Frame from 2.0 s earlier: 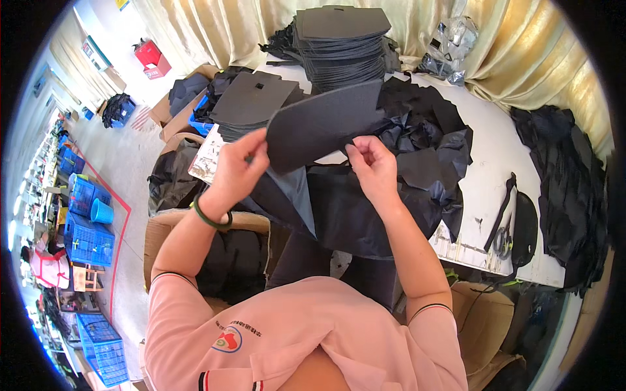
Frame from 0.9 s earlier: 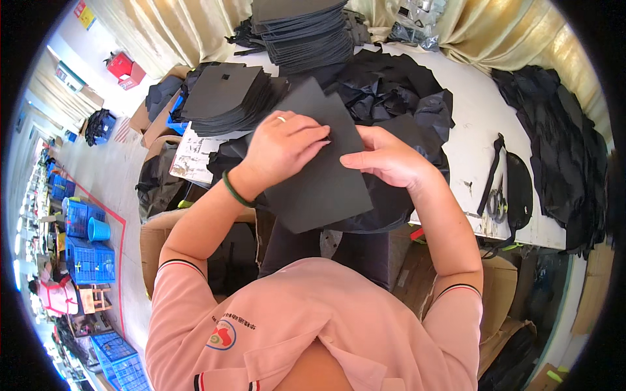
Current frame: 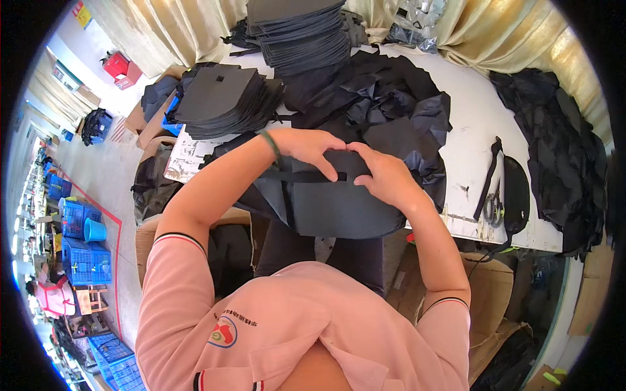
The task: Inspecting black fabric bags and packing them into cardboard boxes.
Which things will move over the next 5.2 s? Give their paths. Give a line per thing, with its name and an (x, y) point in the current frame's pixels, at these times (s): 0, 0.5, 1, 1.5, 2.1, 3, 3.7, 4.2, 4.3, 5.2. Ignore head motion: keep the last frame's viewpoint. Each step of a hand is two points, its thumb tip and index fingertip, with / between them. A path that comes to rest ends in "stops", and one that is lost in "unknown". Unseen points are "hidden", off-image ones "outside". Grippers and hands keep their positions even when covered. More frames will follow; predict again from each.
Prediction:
black fabric bag piece: (406, 142) (406, 142) (411, 134) (398, 85) (328, 76) (299, 198) (302, 188) (298, 184) (299, 186) (295, 189)
left hand: (339, 173)/(351, 153) (337, 185)/(365, 166) (337, 237)/(359, 201) (345, 146)/(334, 101) (339, 48)/(320, 30) (216, 161)/(222, 150) (230, 167)/(218, 162) (211, 158)/(210, 151) (209, 154)/(207, 147) (273, 126)/(267, 105)
right hand: (360, 182)/(353, 149) (367, 182)/(360, 149) (408, 154)/(420, 140) (419, 47)/(412, 49) (334, 102)/(323, 23) (397, 273)/(388, 270) (377, 181)/(376, 165) (347, 219)/(342, 183) unknown

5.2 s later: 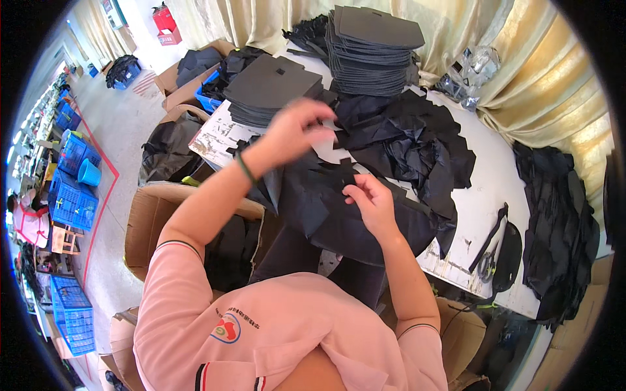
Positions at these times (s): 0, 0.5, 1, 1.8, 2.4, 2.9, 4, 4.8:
dark gray slotted panel: (272, 83) (264, 80) (330, 119) (352, 199) (367, 220) (366, 220) (370, 223) (370, 223)
black fabric bag piece: (423, 161) (423, 161) (423, 161) (423, 161) (423, 161) (423, 161) (423, 161) (444, 164)
black webbing strap: (346, 176) (345, 172) (378, 150) (390, 182) (295, 161) (330, 186) stops
left hand: (325, 137)/(325, 115) (282, 104)/(279, 93) (276, 116)/(289, 101) (345, 176)/(359, 167) (197, 119)/(196, 114) (367, 196)/(383, 182) (363, 237)/(392, 207) (375, 218)/(391, 189)
right hand: (346, 190)/(345, 182) (346, 181)/(342, 181) (365, 153)/(366, 153) (382, 181)/(365, 175) (386, 211)/(391, 188) (387, 212)/(393, 186) (421, 202)/(431, 188) (484, 155)/(481, 150)

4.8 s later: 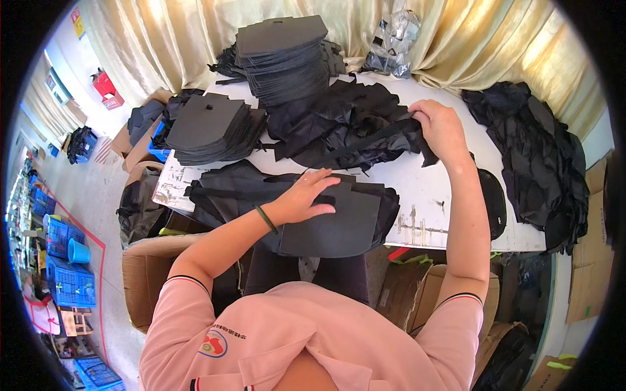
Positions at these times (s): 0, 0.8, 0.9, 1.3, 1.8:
black fabric bag piece: (386, 139) (338, 110) (330, 121) (319, 155) (268, 264)
left hand: (332, 212)/(338, 180) (276, 89)/(276, 79) (267, 98)/(267, 89) (208, 143)/(205, 133) (158, 227)/(155, 215)
right hand: (418, 115)/(414, 111) (411, 99)/(389, 95) (406, 117)/(389, 114) (403, 167)/(397, 160) (361, 288)/(343, 278)

